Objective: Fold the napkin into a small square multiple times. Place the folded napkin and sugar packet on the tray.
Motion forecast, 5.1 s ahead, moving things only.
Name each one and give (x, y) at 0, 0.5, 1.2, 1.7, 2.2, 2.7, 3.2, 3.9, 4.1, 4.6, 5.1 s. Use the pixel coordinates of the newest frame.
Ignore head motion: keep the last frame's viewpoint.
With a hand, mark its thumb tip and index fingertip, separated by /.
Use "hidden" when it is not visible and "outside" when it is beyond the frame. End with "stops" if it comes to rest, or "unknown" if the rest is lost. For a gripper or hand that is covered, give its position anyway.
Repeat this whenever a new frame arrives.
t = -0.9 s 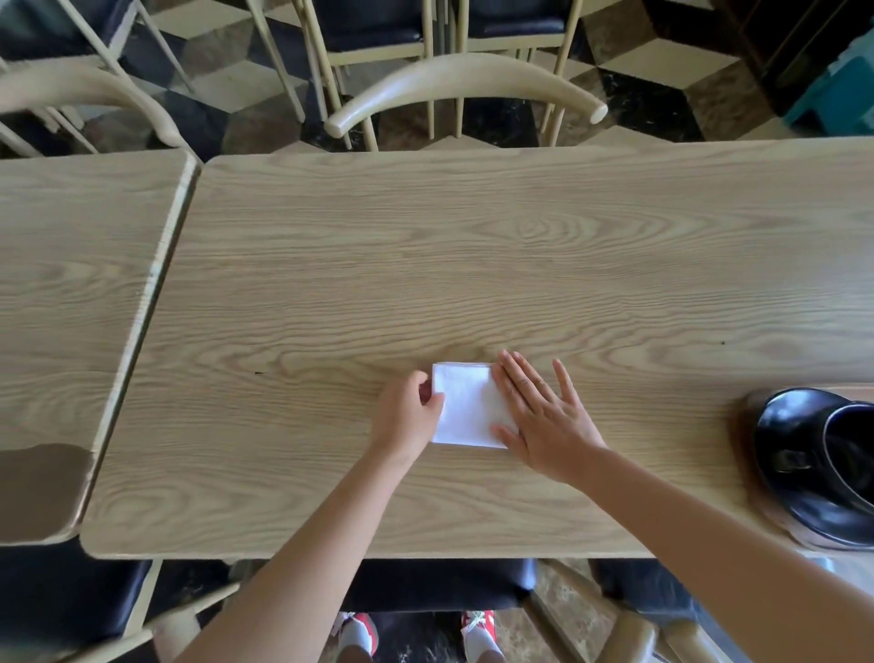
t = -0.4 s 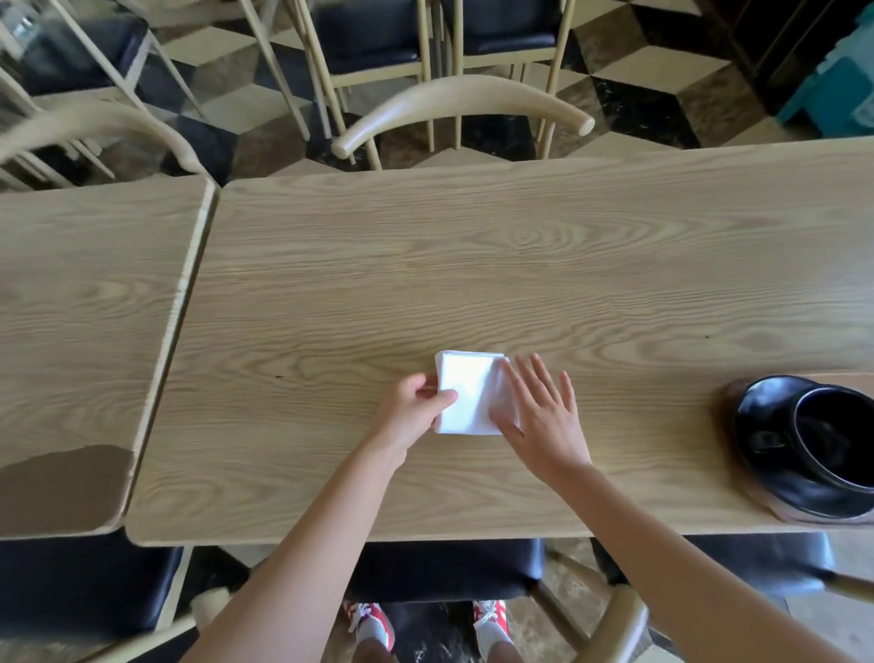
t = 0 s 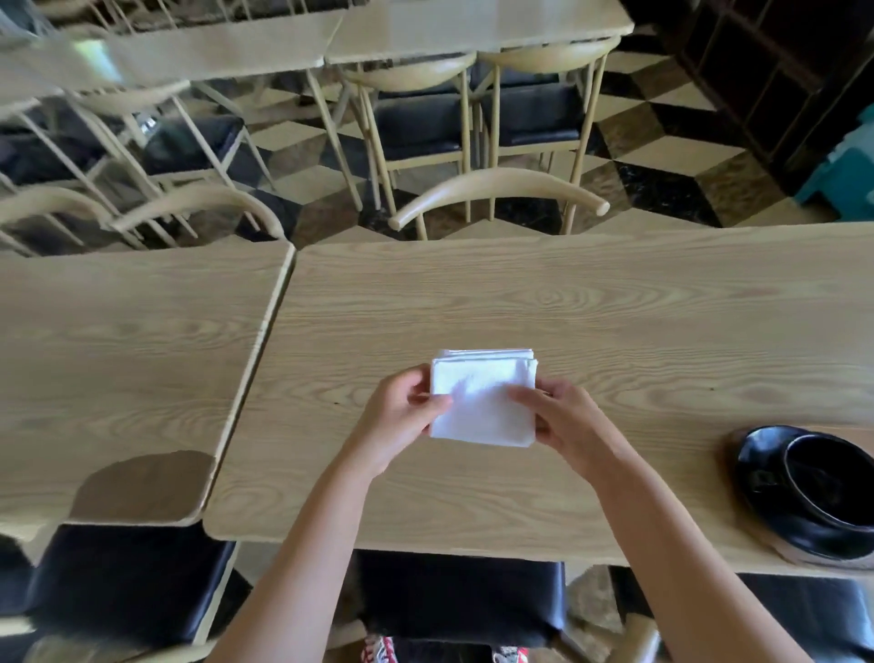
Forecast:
folded white napkin: (483, 398) (458, 373) (389, 610) outside outside outside outside outside outside outside outside
left hand: (452, 403)/(458, 389) (394, 368)/(400, 371) (233, 602)/(269, 618) outside outside outside outside outside outside outside outside
right hand: (503, 391)/(494, 395) (510, 355)/(502, 363) outside/(450, 654) outside outside outside outside outside outside outside outside

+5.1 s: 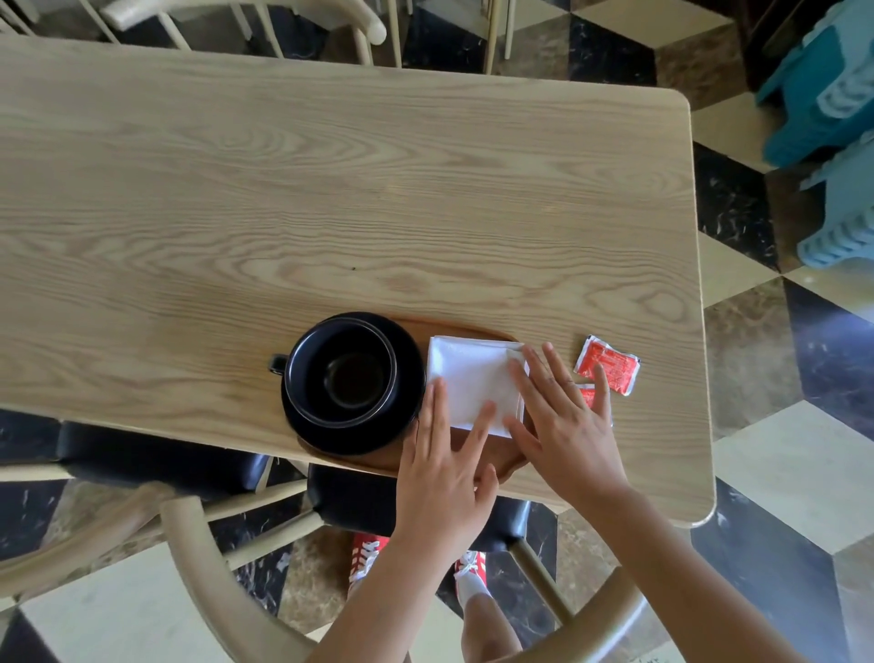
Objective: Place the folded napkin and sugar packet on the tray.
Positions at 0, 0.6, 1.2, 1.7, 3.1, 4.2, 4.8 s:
red sugar packet: (608, 365) (608, 365) (609, 364) (627, 368) (312, 240) (470, 403) (466, 463)
left hand: (484, 464)/(484, 402) (490, 455)/(489, 391) (584, 406)/(567, 384) (586, 395)/(573, 397) (108, 133)/(273, 278) (421, 367)/(425, 357) (440, 455)/(444, 446)
right hand: (511, 411)/(518, 366) (512, 413)/(519, 362) (611, 365)/(622, 340) (618, 370)/(637, 360) (413, 263)/(383, 252) (532, 381)/(518, 388) (490, 461)/(485, 461)

